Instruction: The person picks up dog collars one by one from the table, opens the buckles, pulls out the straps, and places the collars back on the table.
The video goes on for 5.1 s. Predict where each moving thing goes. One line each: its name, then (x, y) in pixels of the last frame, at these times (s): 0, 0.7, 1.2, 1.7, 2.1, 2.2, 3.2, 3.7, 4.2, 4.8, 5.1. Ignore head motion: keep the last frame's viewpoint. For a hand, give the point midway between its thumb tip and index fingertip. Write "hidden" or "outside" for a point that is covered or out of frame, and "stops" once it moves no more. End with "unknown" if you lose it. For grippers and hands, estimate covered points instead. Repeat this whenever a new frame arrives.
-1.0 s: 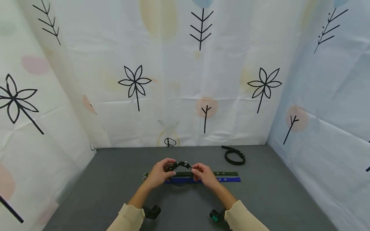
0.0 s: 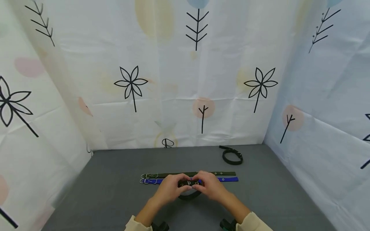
dark green dog collar: (189, 189) (190, 186) (189, 186) (188, 182) (189, 183) (189, 183) (191, 183) (192, 179) (192, 176) (192, 181) (191, 182)
right hand: (191, 186) (194, 182) (188, 185) (191, 180) (195, 174) (194, 174) (198, 172) (196, 172) (194, 173) (197, 173) (197, 172)

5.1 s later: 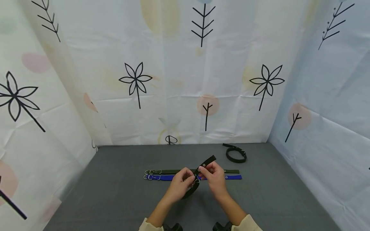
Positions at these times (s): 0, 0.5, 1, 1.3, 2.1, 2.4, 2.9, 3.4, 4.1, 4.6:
dark green dog collar: (195, 180) (190, 184) (190, 185) (191, 184) (195, 184) (199, 196) (197, 193) (197, 202) (198, 189) (197, 178)
left hand: (193, 179) (190, 175) (185, 172) (182, 170) (182, 170) (192, 178) (185, 175) (174, 173) (164, 169) (152, 161)
right hand: (200, 170) (194, 175) (197, 180) (201, 181) (207, 184) (203, 184) (208, 183) (221, 177) (232, 174) (236, 169)

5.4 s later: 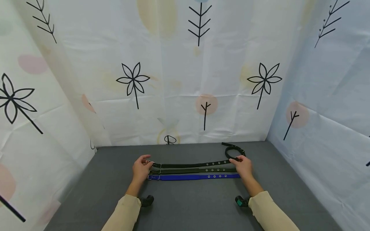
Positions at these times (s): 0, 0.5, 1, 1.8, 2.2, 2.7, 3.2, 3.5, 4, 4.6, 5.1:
black dog collar: (235, 151) (235, 151) (235, 151) (235, 151) (234, 152) (235, 153) (232, 149) (227, 150) (212, 154) (200, 164) (195, 167)
left hand: (150, 160) (152, 163) (150, 165) (150, 169) (150, 171) (149, 171) (150, 172) (150, 172) (149, 172) (160, 161) (182, 158)
right hand: (232, 161) (231, 163) (234, 165) (243, 158) (245, 157) (247, 158) (242, 151) (238, 152) (223, 155) (211, 163) (207, 165)

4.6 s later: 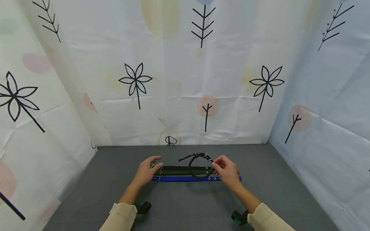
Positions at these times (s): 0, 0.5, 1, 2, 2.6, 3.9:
black dog collar: (201, 166) (196, 168) (196, 172) (196, 171) (195, 171) (199, 170)
left hand: (161, 162) (183, 159) (192, 164) (196, 168) (193, 170) (198, 171)
right hand: (212, 164) (208, 167) (207, 169) (198, 168) (197, 166) (201, 161)

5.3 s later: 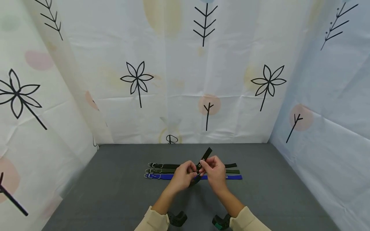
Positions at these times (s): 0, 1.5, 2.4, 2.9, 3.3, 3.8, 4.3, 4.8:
black dog collar: (199, 169) (192, 174) (194, 180) (193, 180) (195, 192) (192, 185) (192, 167) (191, 160)
left hand: (196, 173) (185, 160) (190, 168) (185, 163) (181, 163) (165, 154) (150, 152) (149, 152)
right hand: (202, 163) (203, 172) (195, 171) (200, 172) (207, 169) (220, 161) (232, 153) (235, 153)

